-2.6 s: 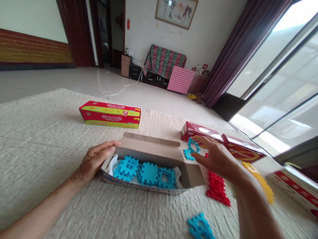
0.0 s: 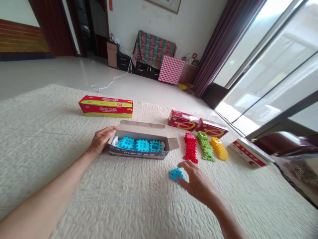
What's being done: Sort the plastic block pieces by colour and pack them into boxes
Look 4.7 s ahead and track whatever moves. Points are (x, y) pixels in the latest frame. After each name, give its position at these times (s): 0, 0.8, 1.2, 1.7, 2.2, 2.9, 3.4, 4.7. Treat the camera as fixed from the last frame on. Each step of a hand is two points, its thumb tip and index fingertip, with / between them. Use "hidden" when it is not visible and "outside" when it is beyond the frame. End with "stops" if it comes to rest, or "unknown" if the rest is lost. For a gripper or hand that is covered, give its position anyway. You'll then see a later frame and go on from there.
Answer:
blue cardboard box: (139, 143) (139, 143) (139, 143) (139, 143) (139, 143) (139, 143) (139, 143) (159, 151)
blue triangular block: (176, 174) (178, 174) (163, 151) (161, 149) (161, 149) hidden hidden hidden
blue triangular block: hidden hidden (179, 179) (179, 179) (179, 179) (169, 150) (169, 150) hidden
left hand: (116, 131)/(119, 130) (135, 136)/(137, 134) (135, 136)/(138, 134) (135, 136)/(138, 134) (135, 136)/(138, 135) (135, 136)/(138, 134) (127, 128)/(127, 122) (140, 139)/(138, 128)
right hand: (180, 176)/(177, 166) (184, 180)/(175, 172) (164, 155)/(158, 147) (175, 160)/(173, 159) (180, 181)/(174, 176) (177, 145)/(173, 138) (193, 138)/(194, 134) (190, 150)/(188, 144)

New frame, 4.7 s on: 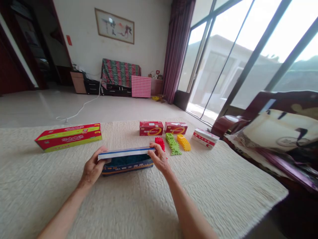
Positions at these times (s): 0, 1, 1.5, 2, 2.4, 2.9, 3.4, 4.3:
blue cardboard box: (127, 161) (129, 159) (129, 159) (130, 160) (122, 145) (121, 133) stops
dark red cardboard box: (151, 128) (151, 128) (151, 128) (151, 128) (151, 128) (151, 128) (152, 128) (136, 146)
left hand: (107, 156)/(105, 147) (105, 159)/(107, 155) (104, 162)/(107, 160) (112, 169)/(117, 158) (107, 151)/(112, 144) (111, 135)/(114, 131) (138, 130)/(139, 123) (124, 149)/(123, 144)
right hand: (150, 151)/(150, 147) (150, 154)/(149, 150) (151, 155)/(149, 154) (147, 161)/(149, 152) (137, 147)/(134, 140) (134, 136)/(129, 130) (160, 128)/(159, 122) (150, 145)/(148, 136)

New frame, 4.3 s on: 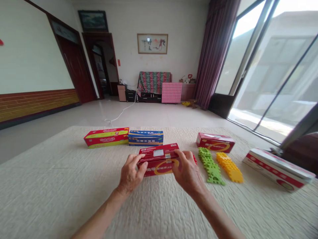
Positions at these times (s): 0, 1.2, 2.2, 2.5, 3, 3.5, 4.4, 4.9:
dark red cardboard box: (159, 160) (157, 172) (158, 181) (156, 181) (160, 183) (161, 181) (161, 184) (156, 175)
left hand: (145, 162)/(145, 155) (139, 173)/(136, 160) (141, 181)/(138, 164) (141, 180)/(134, 161) (141, 181)/(138, 162) (141, 182)/(142, 167) (132, 168)/(137, 163) (140, 166)/(142, 156)
right hand: (176, 163)/(174, 151) (176, 178)/(172, 171) (175, 180)/(170, 172) (172, 178)/(165, 174) (176, 169)/(170, 166) (173, 151)/(173, 153) (186, 169)/(187, 169) (180, 171)/(175, 159)

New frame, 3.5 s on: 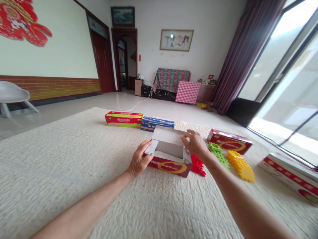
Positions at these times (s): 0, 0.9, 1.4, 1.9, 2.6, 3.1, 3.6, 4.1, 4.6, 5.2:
dark red cardboard box: (168, 159) (168, 160) (164, 154) (165, 153) (164, 151) stops
red triangular block: hidden hidden hidden hidden (196, 169) (199, 171) (197, 170) (200, 183) stops
red triangular block: hidden hidden hidden hidden (197, 172) (201, 174) (198, 173) (201, 189) stops
red square frame block: hidden hidden hidden hidden hidden hidden hidden (198, 162) (201, 157) (159, 148)
left hand: (151, 154)/(153, 143) (144, 142)/(148, 140) (151, 143)/(154, 137) (150, 144)/(151, 139) (151, 143)/(154, 138) (151, 143)/(154, 138) (151, 144)/(153, 138) (150, 142)/(151, 136) stops
right hand: (183, 136)/(183, 139) (194, 153)/(195, 154) (188, 155)/(184, 145) (191, 148)/(188, 144) (201, 174)/(195, 169) (201, 175)/(197, 164) (202, 175)/(199, 171) (205, 162)/(203, 162) (208, 154)/(207, 154) (162, 142)/(162, 144)

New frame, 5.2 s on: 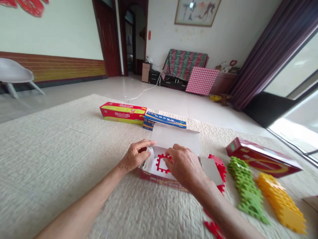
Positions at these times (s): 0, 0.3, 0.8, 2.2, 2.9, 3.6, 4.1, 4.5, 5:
red square window block: hidden hidden (216, 187) (163, 167) stops
red square block with arched opening: hidden hidden hidden hidden (216, 186) (194, 163) (178, 171) stops
red square window block: hidden hidden hidden hidden hidden hidden hidden (219, 182) (232, 179)
right hand: (169, 157)/(168, 159) (205, 153)/(204, 155) (219, 185)/(217, 180) (214, 156)/(211, 157) (220, 193)/(218, 184) (199, 171)/(196, 159) (221, 169)/(216, 162) (217, 187)/(215, 175) (225, 181)/(228, 170)

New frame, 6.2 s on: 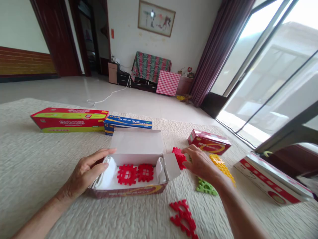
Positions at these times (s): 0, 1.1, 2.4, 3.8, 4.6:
red square block with opening: hidden (182, 175) (127, 174) stops
solid red square block: hidden hidden (177, 151) (146, 173) (146, 173)
right hand: (187, 160)/(182, 154) (185, 178)/(183, 170) (183, 152)/(178, 149) (163, 161)/(161, 155) (180, 155)/(177, 154)

